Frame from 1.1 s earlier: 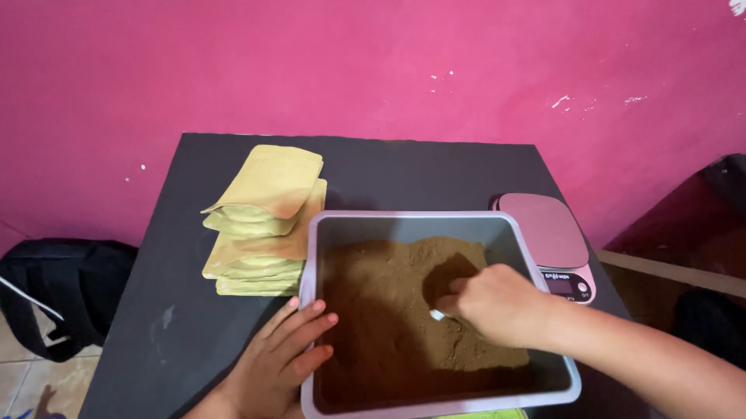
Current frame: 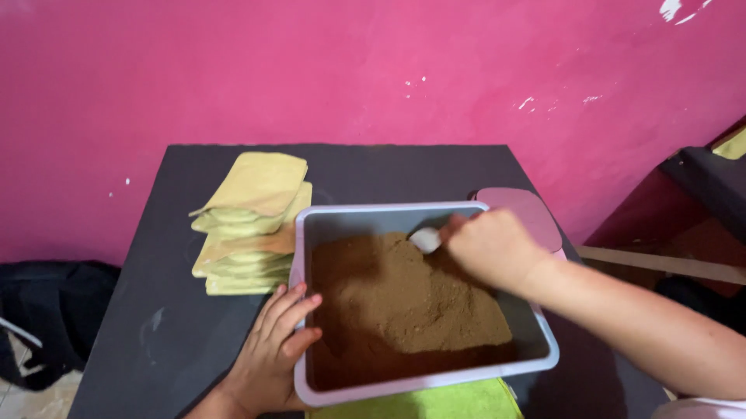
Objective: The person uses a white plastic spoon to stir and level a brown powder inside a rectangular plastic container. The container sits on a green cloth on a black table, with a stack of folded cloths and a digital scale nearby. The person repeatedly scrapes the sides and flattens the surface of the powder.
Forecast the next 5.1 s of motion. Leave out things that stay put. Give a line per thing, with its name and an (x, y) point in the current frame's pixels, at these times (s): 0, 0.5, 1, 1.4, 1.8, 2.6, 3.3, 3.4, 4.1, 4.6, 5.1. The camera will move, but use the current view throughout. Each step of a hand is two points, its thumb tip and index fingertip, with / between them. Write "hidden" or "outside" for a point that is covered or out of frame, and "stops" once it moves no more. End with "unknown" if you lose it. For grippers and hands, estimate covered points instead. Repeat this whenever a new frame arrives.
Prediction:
white plastic spoon: (436, 237) (422, 229) (466, 271) (499, 270) (468, 262) (468, 250) (469, 251) (470, 252) (487, 237) stops
right hand: (468, 234)/(466, 241) (441, 228)/(448, 232) (483, 248)/(479, 261) (534, 259)/(538, 268) (494, 251)/(490, 259) (423, 329)/(420, 329) (422, 319)/(426, 320) (419, 316)/(427, 317) (385, 261)/(407, 261) (387, 260)/(401, 260) (386, 258)/(409, 256)

